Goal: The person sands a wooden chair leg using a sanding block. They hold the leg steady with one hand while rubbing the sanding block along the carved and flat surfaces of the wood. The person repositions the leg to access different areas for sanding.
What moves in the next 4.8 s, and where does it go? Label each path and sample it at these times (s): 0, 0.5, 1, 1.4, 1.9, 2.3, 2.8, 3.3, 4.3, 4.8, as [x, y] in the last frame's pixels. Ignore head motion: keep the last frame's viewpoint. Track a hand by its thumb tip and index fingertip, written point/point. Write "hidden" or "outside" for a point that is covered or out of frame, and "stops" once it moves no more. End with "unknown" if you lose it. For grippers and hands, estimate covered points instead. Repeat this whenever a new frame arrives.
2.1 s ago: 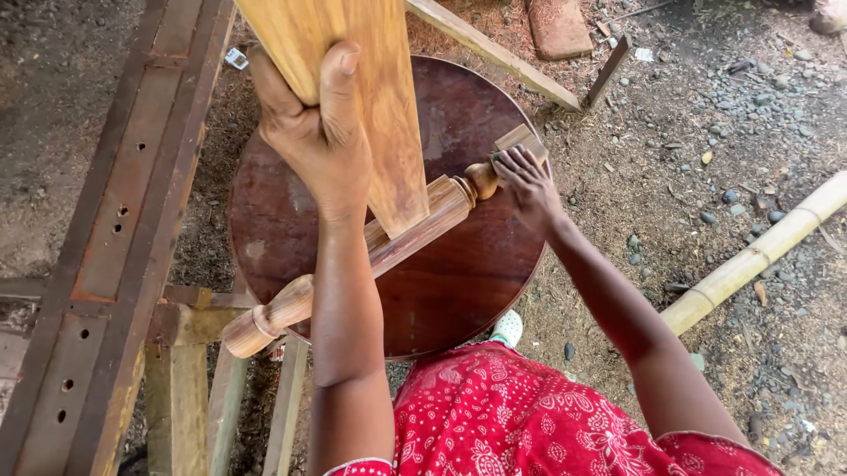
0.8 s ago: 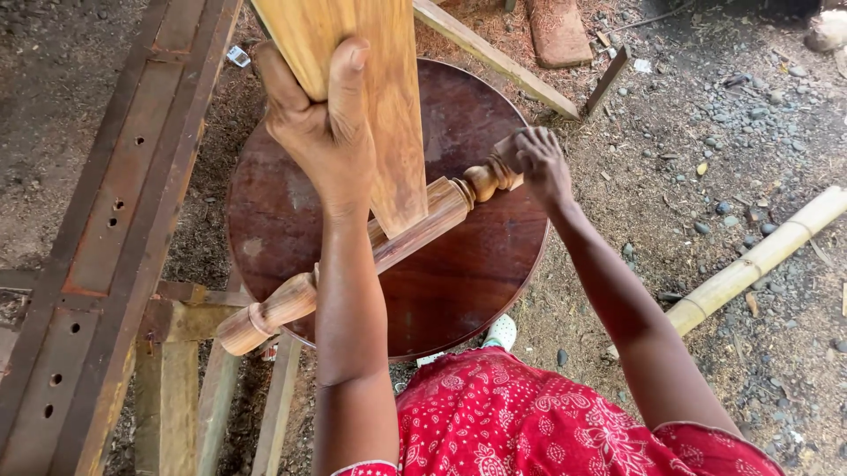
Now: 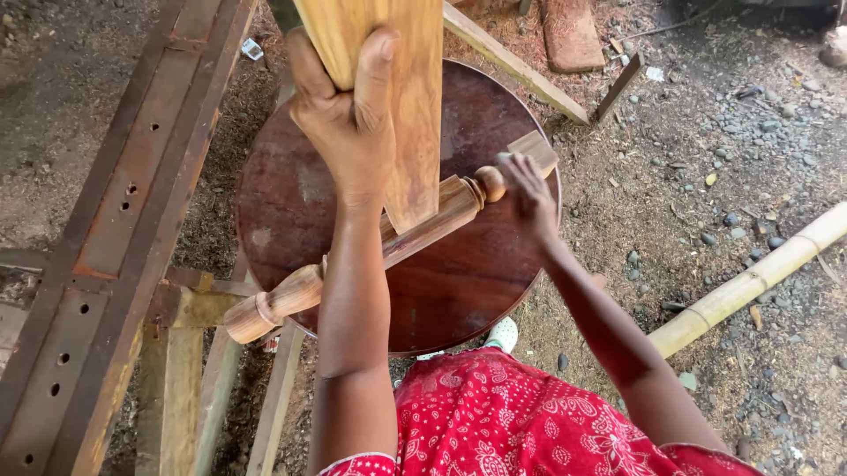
gray sanding block: [497, 175] [458, 196] [480, 179] [472, 173] [449, 184] [450, 183] [470, 170] [477, 177] [453, 190] [449, 191]
left hand: [376, 43]/[352, 56] [375, 41]/[347, 51] [383, 46]/[352, 61] [382, 50]/[353, 53] [375, 43]/[341, 34] [371, 43]/[343, 44] [372, 48]/[344, 55] [370, 50]/[347, 62] [366, 52]/[345, 65] [362, 50]/[340, 49]
right hand: [518, 182]/[508, 161] [455, 223]/[445, 201] [476, 208]/[462, 185] [465, 200]/[452, 187] [447, 204]/[436, 193] [448, 207]/[435, 187] [463, 200]/[453, 175] [460, 195]/[459, 172] [445, 216]/[438, 195] [442, 220]/[434, 201]

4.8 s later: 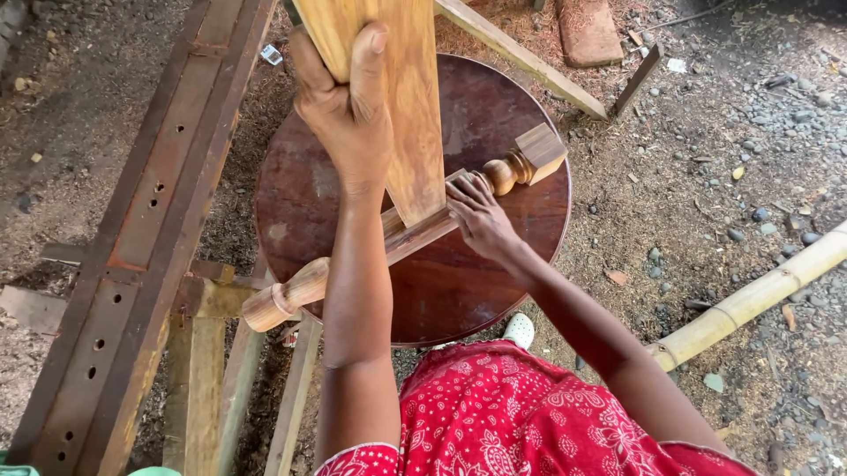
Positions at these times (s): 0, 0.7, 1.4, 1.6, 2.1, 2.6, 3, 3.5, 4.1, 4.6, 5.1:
turned wooden chair leg with attached plank: [416, 163] [413, 161] [414, 157] [413, 155] [415, 159] [413, 162] [418, 163] [417, 165] [420, 160] [417, 164] [428, 150]
gray sanding block: [461, 184] [461, 178] [479, 178] [465, 192] [481, 170] [456, 184] [461, 183] [484, 220] [396, 257] [358, 251] [367, 237]
left hand: [370, 38]/[351, 39] [370, 36]/[351, 52] [366, 34]/[347, 48] [361, 34]/[344, 48] [368, 34]/[349, 48] [368, 35]/[354, 41] [372, 40]/[353, 40] [381, 112]/[379, 100] [405, 266]/[398, 251] [362, 246]/[327, 226] [405, 247]/[368, 224]
right hand: [454, 212]/[446, 194] [454, 196]/[449, 188] [470, 204]/[455, 186] [463, 214]/[450, 193] [471, 192]/[461, 175] [454, 207]/[445, 195] [457, 204]/[446, 192] [504, 195]/[487, 197] [425, 238]/[411, 236] [466, 68]/outside [458, 13]/[469, 15]

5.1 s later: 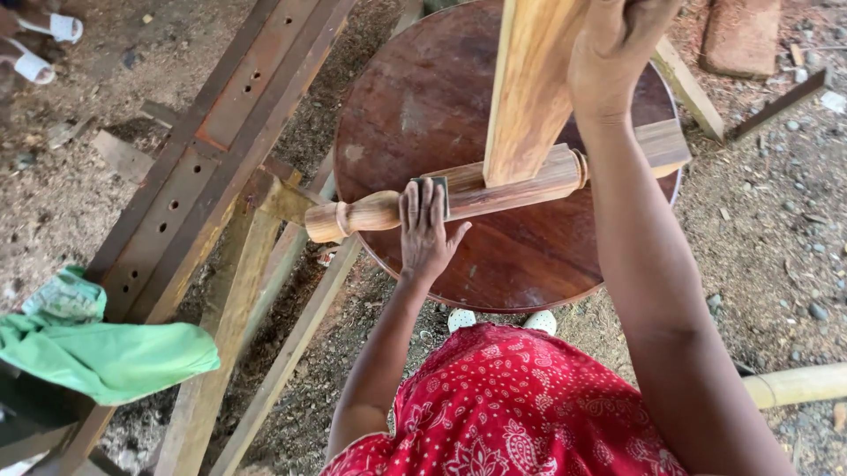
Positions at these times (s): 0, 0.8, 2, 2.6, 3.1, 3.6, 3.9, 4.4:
turned wooden chair leg with attached plank: [524, 124] [550, 109] hidden [539, 114] stops
gray sanding block: [430, 197] [468, 194] [440, 190] [462, 180] [458, 161] [431, 168] [473, 157] [440, 170]
left hand: [464, 217]/[435, 184] [496, 196]/[486, 177] [469, 192]/[457, 178] [478, 181]/[468, 167] [464, 165]/[464, 151] [446, 165]/[446, 153] [472, 156]/[472, 149] [452, 163]/[448, 157]
right hand: outside outside/[640, 5] unknown

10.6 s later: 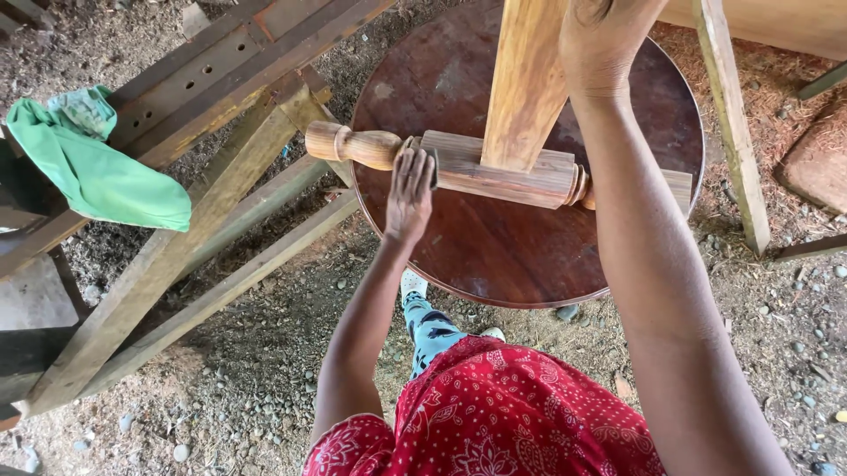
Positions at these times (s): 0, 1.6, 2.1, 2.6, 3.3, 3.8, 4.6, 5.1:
turned wooden chair leg with attached plank: hidden hidden hidden [533, 102] [518, 77] [504, 70] [479, 58] [498, 83]
gray sanding block: [422, 167] [436, 172] [554, 187] [464, 175] [470, 124] [465, 111] [457, 122] [453, 128]
left hand: [424, 171]/[428, 154] [449, 173]/[453, 169] [554, 205]/[570, 181] [471, 191]/[485, 174] [478, 132]/[494, 95] [470, 131]/[481, 117] [535, 142]/[553, 132] [457, 148]/[476, 137]

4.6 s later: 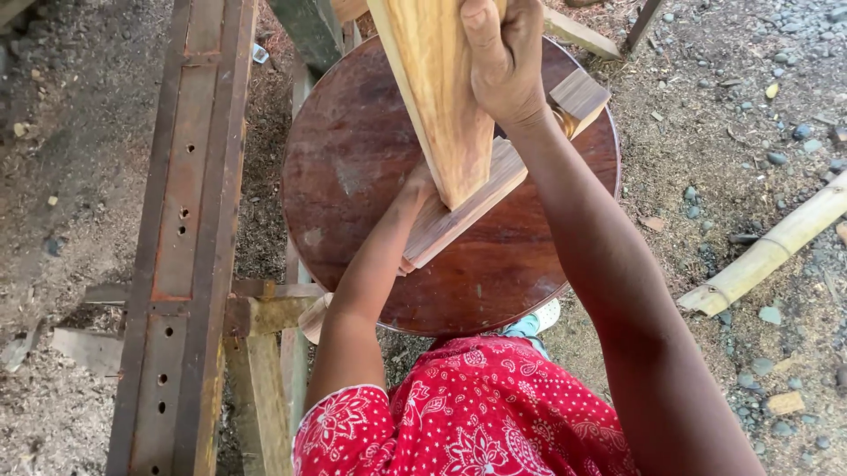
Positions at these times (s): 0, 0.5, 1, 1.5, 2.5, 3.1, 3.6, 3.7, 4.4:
turned wooden chair leg with attached plank: [453, 139] [464, 139] [462, 135] [463, 137] [463, 132] stops
left hand: [465, 144]/[462, 125] [433, 206]/[431, 185] [461, 144]/[460, 126] [425, 211]/[424, 190] [431, 196]/[431, 179] [458, 159]/[462, 142] [450, 169]/[456, 154] [454, 160]/[461, 142] [411, 204]/[418, 186]
right hand: [472, 4]/[487, 36] outside/[496, 15] outside/[499, 25] [484, 8]/[490, 34] [485, 3]/[496, 32] [496, 9]/outside [489, 9]/outside [489, 10]/outside [501, 1]/[474, 12]

